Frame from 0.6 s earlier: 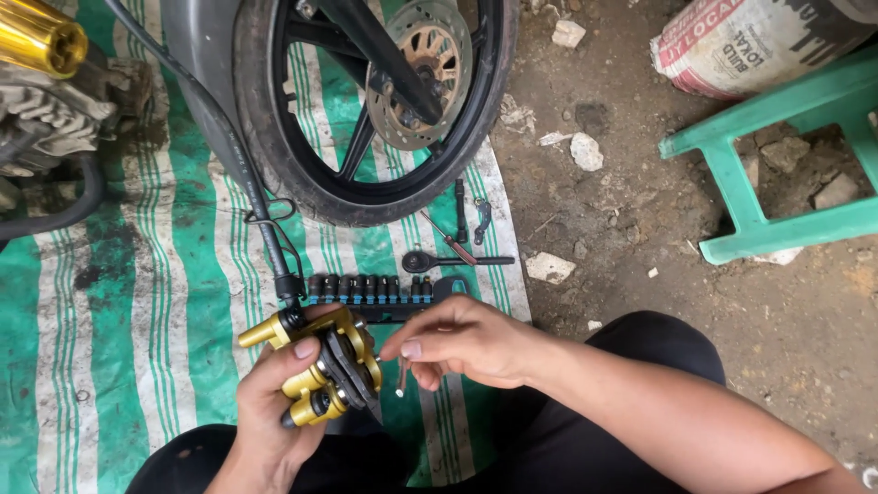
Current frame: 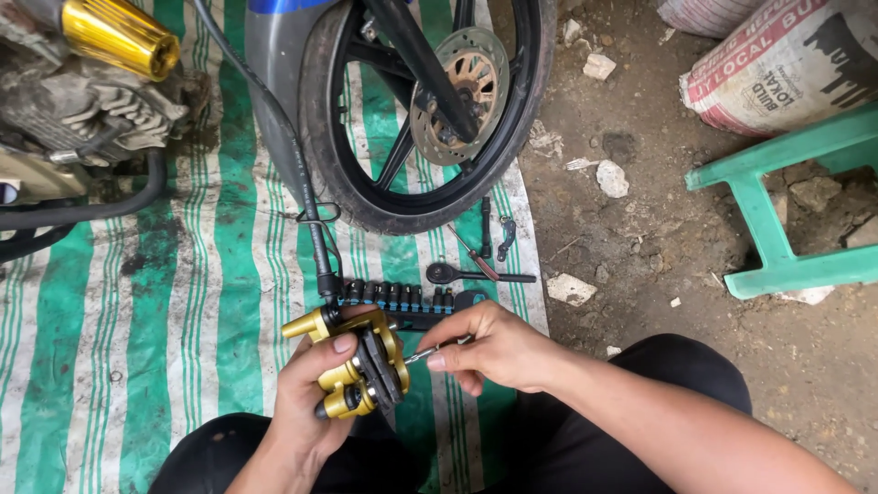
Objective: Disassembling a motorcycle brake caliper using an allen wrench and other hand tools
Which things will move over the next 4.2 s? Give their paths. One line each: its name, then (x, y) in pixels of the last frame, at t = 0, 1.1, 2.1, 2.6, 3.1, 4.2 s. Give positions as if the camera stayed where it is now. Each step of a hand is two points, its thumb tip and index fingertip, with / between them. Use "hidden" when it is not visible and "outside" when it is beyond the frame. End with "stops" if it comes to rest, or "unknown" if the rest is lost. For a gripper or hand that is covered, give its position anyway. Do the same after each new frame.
silver allen wrench: (440, 349) (447, 371) (424, 329) (438, 358) (451, 395) (437, 337)
left hand: (346, 342)/(369, 309) (355, 345)/(375, 310) (359, 348)/(377, 313) (359, 353)/(377, 314) (355, 351)/(369, 309) (363, 353)/(379, 315)
right hand: (435, 364)/(421, 358) (446, 357)/(432, 358) (439, 360)/(433, 345) (438, 374)/(435, 367) (440, 380)/(423, 336) (437, 362)/(427, 336)

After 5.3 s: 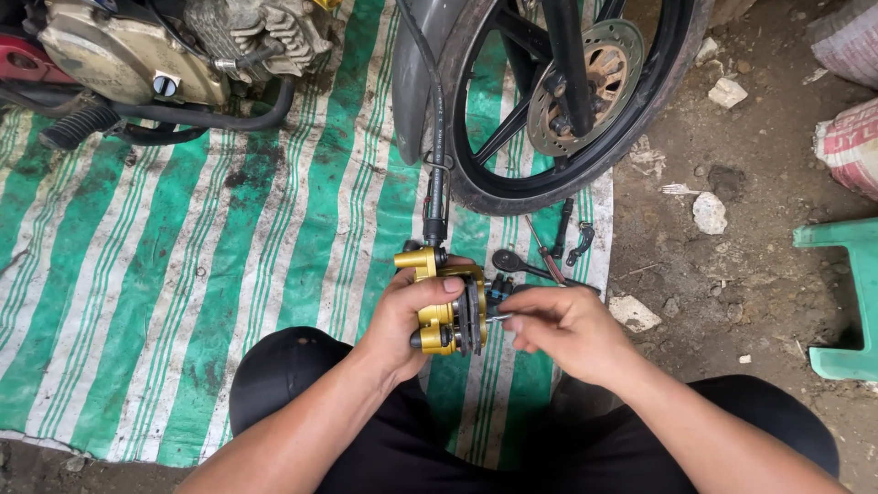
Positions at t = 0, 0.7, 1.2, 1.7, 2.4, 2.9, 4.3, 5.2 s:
gold brake caliper: (443, 303) (442, 302) (443, 304) (442, 302) (442, 304) (445, 298) (443, 294) (502, 308)
silver allen wrench: (514, 317) (527, 331) (518, 358) (515, 316) (527, 307) (523, 350) (598, 265) (554, 262)
left hand: (460, 285)/(472, 260) (460, 284)/(471, 259) (458, 285)/(471, 262) (460, 283)/(471, 259) (461, 285)/(474, 261) (461, 277)/(469, 254) (468, 268)/(462, 258) (496, 337)/(480, 239)
right hand: (517, 327)/(503, 310) (519, 334)/(516, 319) (515, 339)/(508, 299) (522, 312)/(509, 310) (526, 328)/(520, 311) (516, 341)/(516, 293) (580, 297)/(585, 283) (523, 316)/(550, 283)

